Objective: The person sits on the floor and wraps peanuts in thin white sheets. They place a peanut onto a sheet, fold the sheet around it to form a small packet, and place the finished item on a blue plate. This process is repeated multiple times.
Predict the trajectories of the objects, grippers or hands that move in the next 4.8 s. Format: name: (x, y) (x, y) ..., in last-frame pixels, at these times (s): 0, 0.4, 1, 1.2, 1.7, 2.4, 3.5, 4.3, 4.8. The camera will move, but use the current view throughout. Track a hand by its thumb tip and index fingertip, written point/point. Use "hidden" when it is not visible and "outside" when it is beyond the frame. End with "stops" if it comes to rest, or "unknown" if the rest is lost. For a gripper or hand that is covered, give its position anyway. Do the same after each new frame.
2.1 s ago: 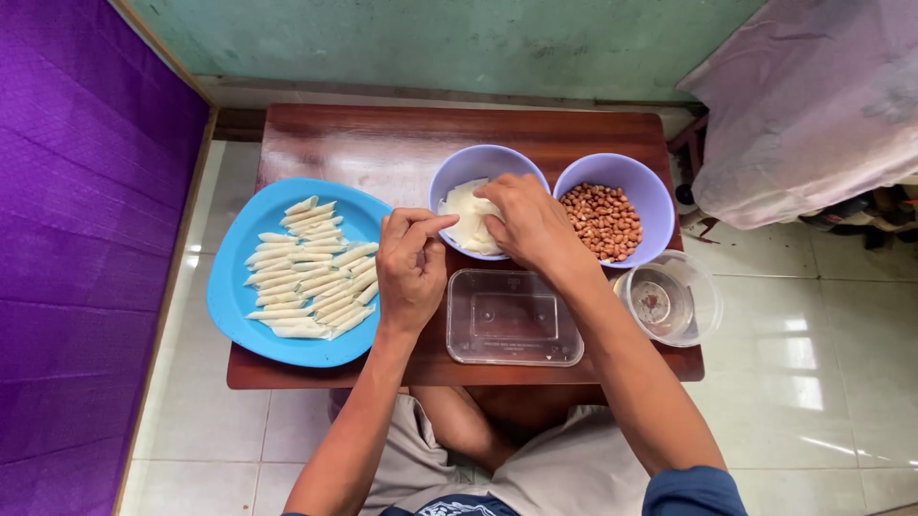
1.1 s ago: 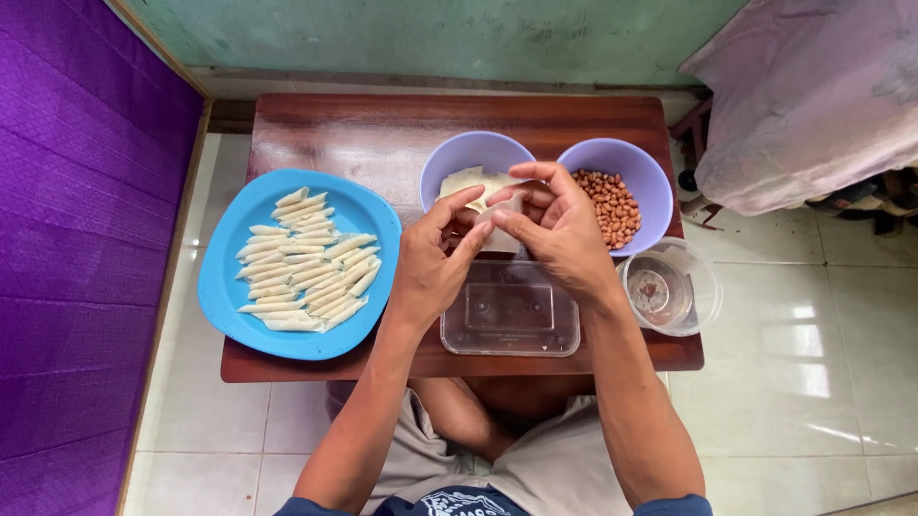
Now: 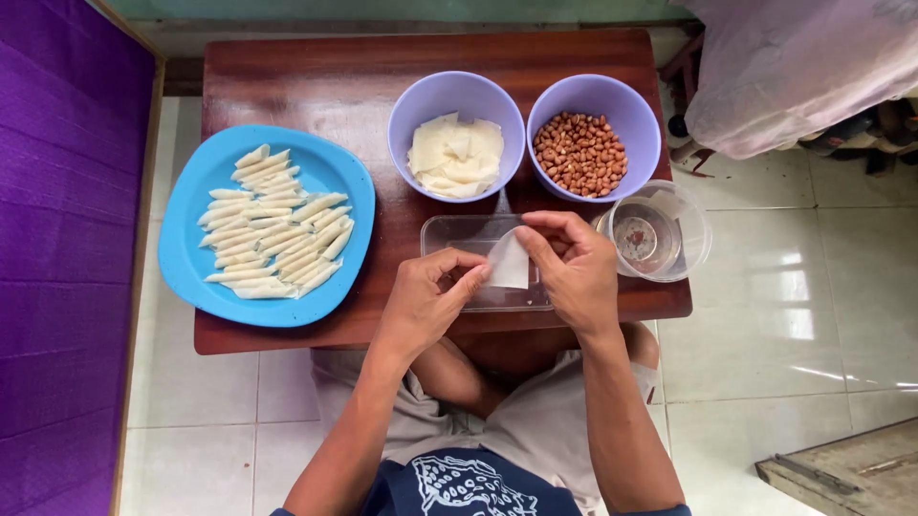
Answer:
thin white wrapper sheet: (508, 261) (491, 278) (510, 254) (518, 263) (511, 263) (509, 276) (497, 254) (502, 268) (502, 268)
left hand: (484, 273)/(491, 267) (482, 259)/(480, 239) (513, 270)/(512, 266) (502, 275)/(482, 217) (502, 270)/(490, 228) (498, 271)/(500, 257) (468, 249)/(476, 234) (467, 212)/(458, 193) (368, 272)/(357, 240)
right hand: (521, 233)/(526, 217) (507, 275)/(513, 254) (516, 262)/(509, 254) (531, 269)/(526, 262) (518, 277)/(548, 225) (520, 272)/(509, 278) (526, 274)/(507, 269) (558, 213)/(560, 180) (468, 206)/(460, 185)

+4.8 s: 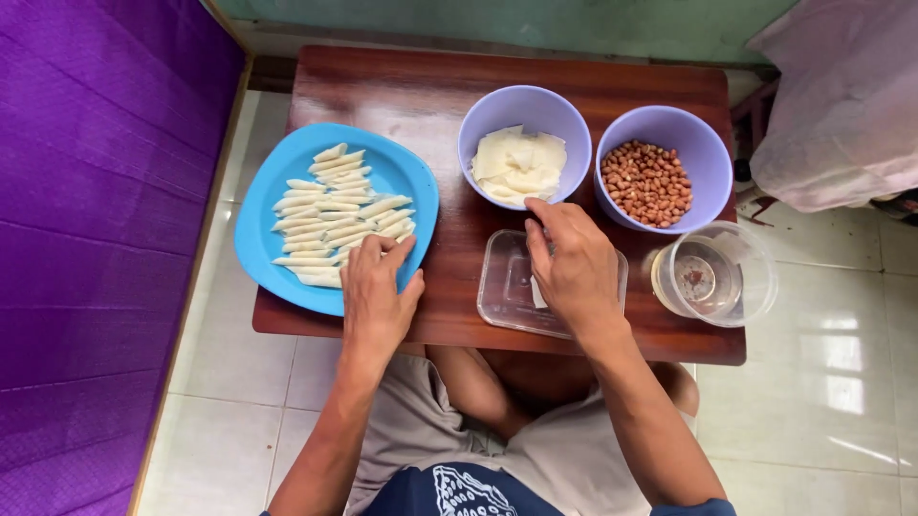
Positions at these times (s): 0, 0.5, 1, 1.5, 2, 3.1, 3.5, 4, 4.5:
left hand: (421, 273)/(415, 242) (459, 226)/(440, 183) (526, 195)/(533, 197) (549, 198)/(554, 169) (591, 214)/(615, 194) (591, 199)/(614, 182) stops
right hand: (531, 222)/(526, 201) (591, 214)/(595, 182) (650, 223)/(634, 218) (654, 194)/(648, 173) (653, 179)/(646, 160) (626, 166)/(623, 156) (648, 162)/(642, 162) (661, 163)/(662, 172) (654, 186)/(647, 180)

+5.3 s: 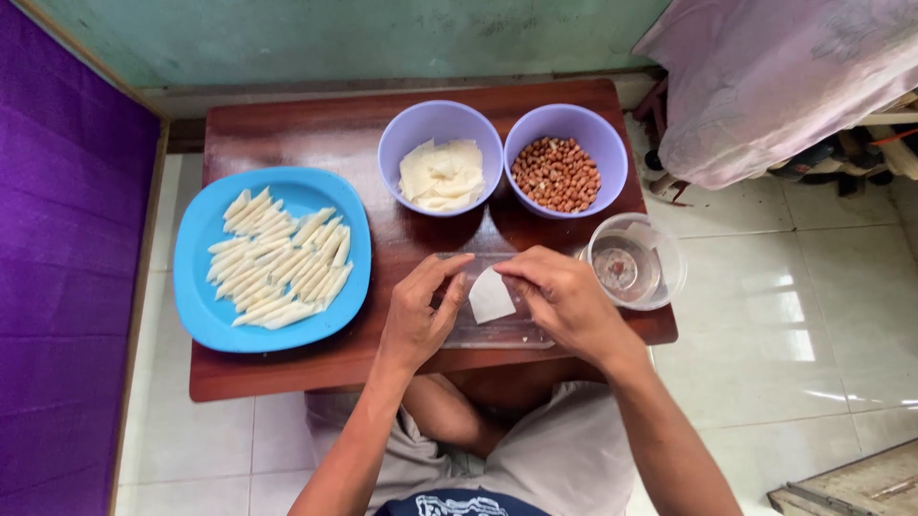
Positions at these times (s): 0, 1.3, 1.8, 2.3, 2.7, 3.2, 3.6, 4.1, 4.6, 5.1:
thin white wrapper sheet: (491, 297) (473, 295) (445, 287) (460, 312) (474, 298) (478, 301) (475, 290) (475, 284) (472, 292) (464, 296)
pinch of peanuts: hidden hidden hidden hidden hidden hidden (515, 281) (522, 305) hidden hidden
left hand: (465, 274)/(476, 256) (468, 313)/(465, 313) (425, 262)/(436, 257) (454, 274)/(464, 256) (473, 302)/(464, 253) (463, 305)/(471, 300) (453, 302)/(464, 290) (483, 315)/(479, 298) (468, 314)/(464, 314) (458, 321)/(457, 314)
right hand: (507, 279)/(496, 276) (491, 277)/(483, 269) (502, 284)/(488, 284) (505, 270)/(483, 283) (479, 303)/(483, 301) (493, 299)/(489, 290) (523, 282)/(518, 242) (520, 271)/(509, 250) (507, 285)/(505, 280) (483, 299)/(478, 295)

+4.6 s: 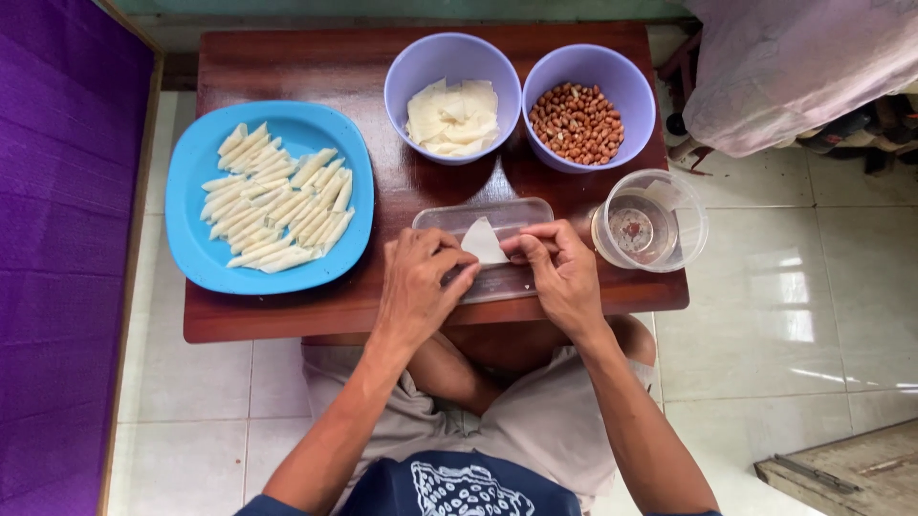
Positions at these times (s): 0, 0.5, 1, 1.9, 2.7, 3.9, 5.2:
thin white wrapper sheet: (483, 242) (476, 246) (474, 240) (475, 241) (480, 240) (672, 280) (468, 246)
left hand: (477, 266)/(473, 266) (467, 273)/(466, 265) (469, 270)/(469, 270) (471, 272)/(470, 269) (473, 270)/(472, 263) (666, 297)/(680, 236) (455, 273)/(461, 243)
right hand: (522, 237)/(519, 233) (496, 250)/(490, 246) (484, 255)/(479, 252) (480, 268)/(477, 268) (483, 268)/(483, 267) (697, 288)/(691, 287) (470, 267)/(475, 265)

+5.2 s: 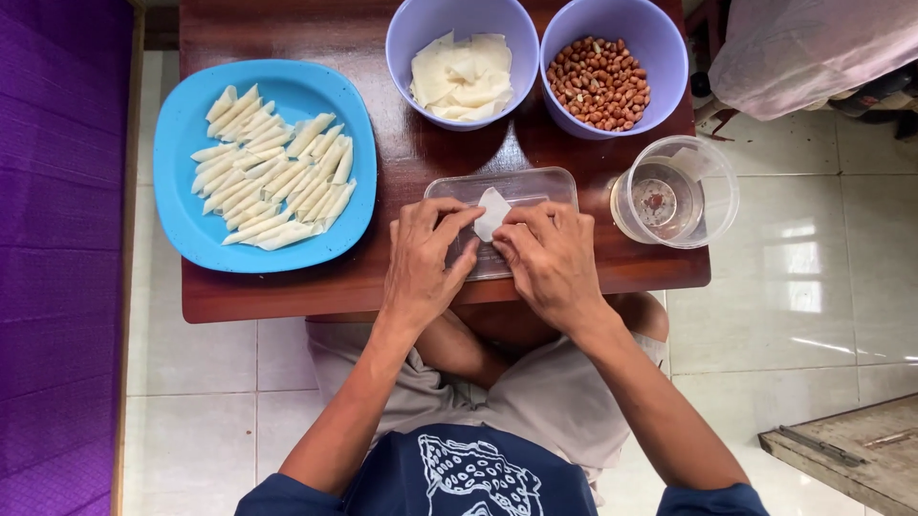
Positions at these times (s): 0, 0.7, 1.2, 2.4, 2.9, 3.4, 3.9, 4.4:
left hand: (476, 242)/(483, 211) (484, 244)/(484, 239) (484, 243)/(481, 242) (481, 241)/(476, 241) (481, 237)/(476, 236) (478, 236)/(474, 226) (480, 235)/(470, 201) (491, 233)/(487, 223)

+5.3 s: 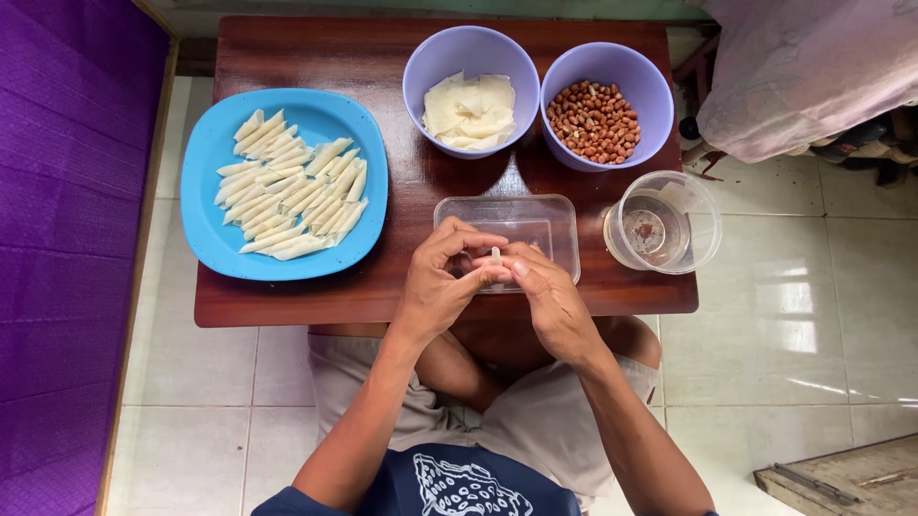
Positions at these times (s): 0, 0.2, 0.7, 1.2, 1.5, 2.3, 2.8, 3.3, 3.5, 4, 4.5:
thin white wrapper sheet: (495, 255) (497, 254) (480, 255) (478, 285) (479, 288) (452, 298) (441, 316) (423, 280) (403, 257) (386, 232) (374, 203)
blue plate of rolled packets: (284, 183) (284, 183) (284, 183) (284, 183) (284, 183) (284, 183) (284, 183) (284, 183) (284, 183) (298, 192) (330, 242)
left hand: (514, 271)/(506, 242) (515, 269)/(503, 249) (503, 272)/(482, 262) (518, 313)/(503, 233) (523, 328)/(512, 228) (431, 289)/(453, 282) (411, 326)/(451, 297) (419, 286)/(421, 278) (388, 266)/(384, 254) (353, 276)/(356, 252) (360, 302)/(362, 284)
right hand: (512, 257)/(476, 275) (521, 253)/(493, 282) (509, 256)/(482, 251) (498, 281)/(470, 291) (488, 286)/(482, 304) (463, 293)/(457, 292) (450, 316)/(444, 312) (427, 289)/(424, 280) (421, 261)/(417, 250) (397, 238)/(394, 228) (389, 200)/(384, 199)

